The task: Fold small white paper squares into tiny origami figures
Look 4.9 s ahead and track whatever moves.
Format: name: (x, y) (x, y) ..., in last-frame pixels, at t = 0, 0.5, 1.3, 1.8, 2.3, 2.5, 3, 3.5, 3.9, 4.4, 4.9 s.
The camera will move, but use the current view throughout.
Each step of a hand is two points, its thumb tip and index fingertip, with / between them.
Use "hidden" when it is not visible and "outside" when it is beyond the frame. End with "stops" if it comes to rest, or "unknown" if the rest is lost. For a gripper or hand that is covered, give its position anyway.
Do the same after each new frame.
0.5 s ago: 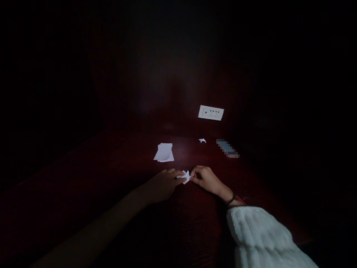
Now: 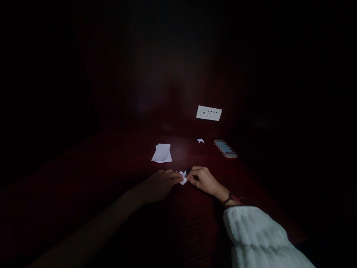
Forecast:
left hand: (170, 185)/(186, 180) (170, 185)/(186, 180) (168, 188)/(184, 183) (169, 190)/(183, 182) (170, 188)/(184, 181) (170, 188)/(184, 182) (170, 187)/(183, 182) (171, 185)/(182, 183) (175, 186)/(180, 180) (176, 180)/(177, 181) (178, 176)/(180, 164)
right hand: (190, 179)/(186, 180) (190, 183)/(187, 184) (190, 185)/(184, 183) (189, 186)/(188, 188) (190, 185)/(186, 187) (191, 186)/(184, 186) (193, 186)/(189, 188) (190, 187)/(183, 188) (191, 186)/(184, 185) (187, 190)/(183, 182) (189, 176)/(192, 181)

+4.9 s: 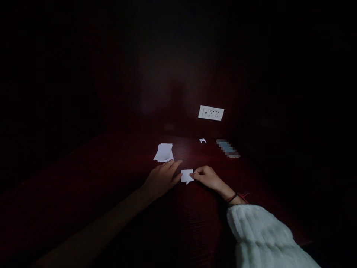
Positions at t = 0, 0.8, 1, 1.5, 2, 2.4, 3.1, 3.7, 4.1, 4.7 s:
left hand: (182, 175)/(183, 163) (179, 187)/(190, 182) (179, 189)/(189, 182) (178, 190)/(190, 183) (179, 190)/(189, 184) (179, 191)/(190, 182) (177, 189)/(192, 183) (170, 186)/(186, 180) stops
right hand: (192, 175)/(195, 180) (193, 185)/(188, 183) (192, 182)/(189, 183) (192, 179)/(190, 182) (192, 183)/(191, 184) (193, 179)/(192, 182) (192, 179)/(191, 179) (195, 182)/(186, 184) (197, 183)/(188, 184) (199, 184)/(190, 186)

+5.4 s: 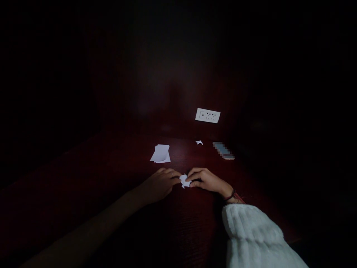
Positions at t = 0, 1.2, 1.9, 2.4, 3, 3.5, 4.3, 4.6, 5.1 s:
left hand: (171, 186)/(183, 183) (170, 188)/(186, 183) (185, 185)/(184, 183) (183, 180)/(183, 182) (183, 182)/(185, 181) (176, 184)/(187, 182) (174, 185)/(186, 183) (171, 186)/(185, 184) (176, 187)/(189, 184)
right hand: (191, 186)/(185, 182) (191, 189)/(187, 184) (189, 183)/(187, 183) (188, 180)/(188, 182) (189, 179)/(188, 180) (190, 178)/(186, 179) (199, 182)/(191, 185) (199, 176)/(192, 178) (189, 176)/(187, 171)

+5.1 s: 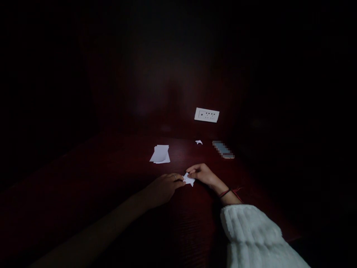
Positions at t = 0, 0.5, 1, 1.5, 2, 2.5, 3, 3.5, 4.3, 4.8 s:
white folded paper star: (189, 179) (188, 181) (188, 181) (189, 181) (187, 177) (187, 177) (184, 176) (183, 174) (182, 178) (181, 179)
left hand: (175, 188)/(187, 185) (172, 189)/(187, 184) (176, 188)/(188, 183) (178, 187)/(188, 183) (176, 188)/(189, 181) (174, 188)/(188, 184) (171, 187)/(187, 183) (169, 187)/(185, 184) (168, 182)/(182, 179) (168, 184)/(184, 181)
right hand: (188, 176)/(186, 172) (191, 179)/(186, 181) (195, 177)/(186, 179) (196, 179)/(192, 183) (194, 173)/(190, 168) (191, 175)/(187, 167) (189, 178)/(185, 176) (186, 180)/(182, 177) (187, 179)/(184, 178) (187, 180)/(185, 180)

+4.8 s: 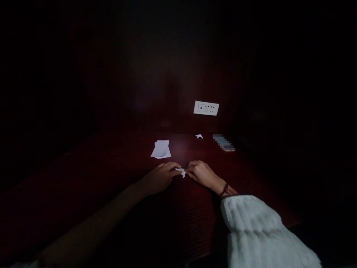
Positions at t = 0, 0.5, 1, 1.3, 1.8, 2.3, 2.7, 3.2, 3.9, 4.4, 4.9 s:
white folded paper star: (182, 172) (182, 172) (181, 172) (181, 171) (182, 172) (183, 169) (185, 169) (189, 168) (197, 158) (200, 140) (199, 138)
left hand: (170, 177)/(185, 174) (172, 177)/(184, 173) (168, 178)/(184, 172) (171, 177)/(184, 172) (168, 178)/(182, 174) (169, 174)/(181, 171) (161, 167)/(170, 163) (162, 169)/(171, 166) (177, 157)/(183, 154) (185, 143)/(188, 139) (186, 144)/(187, 143)
right hand: (188, 174)/(186, 173) (188, 176)/(184, 173) (189, 178)/(181, 176) (189, 178)/(184, 178) (190, 173)/(182, 171) (185, 174)/(183, 162) (189, 174)/(181, 159) (193, 174)/(190, 167) (201, 162)/(198, 156) (203, 141)/(201, 138) (202, 139)/(200, 136)

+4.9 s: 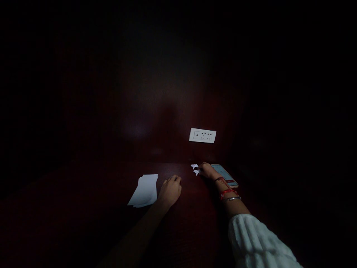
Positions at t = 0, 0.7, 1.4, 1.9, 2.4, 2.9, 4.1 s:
white paper square: (144, 190) (144, 190) (142, 193) (143, 194) (161, 206) (174, 226) (182, 241)
left hand: (179, 184)/(181, 182) (179, 189)/(185, 186) (81, 230)/(95, 214) (99, 230)/(111, 213) (110, 240)/(126, 213) outside outside
right hand: (200, 174)/(197, 170) (207, 179)/(203, 177) (119, 225)/(128, 204) (127, 217)/(128, 217) (173, 237)/(162, 239) (197, 247)/(186, 252) (181, 263)/(168, 254)

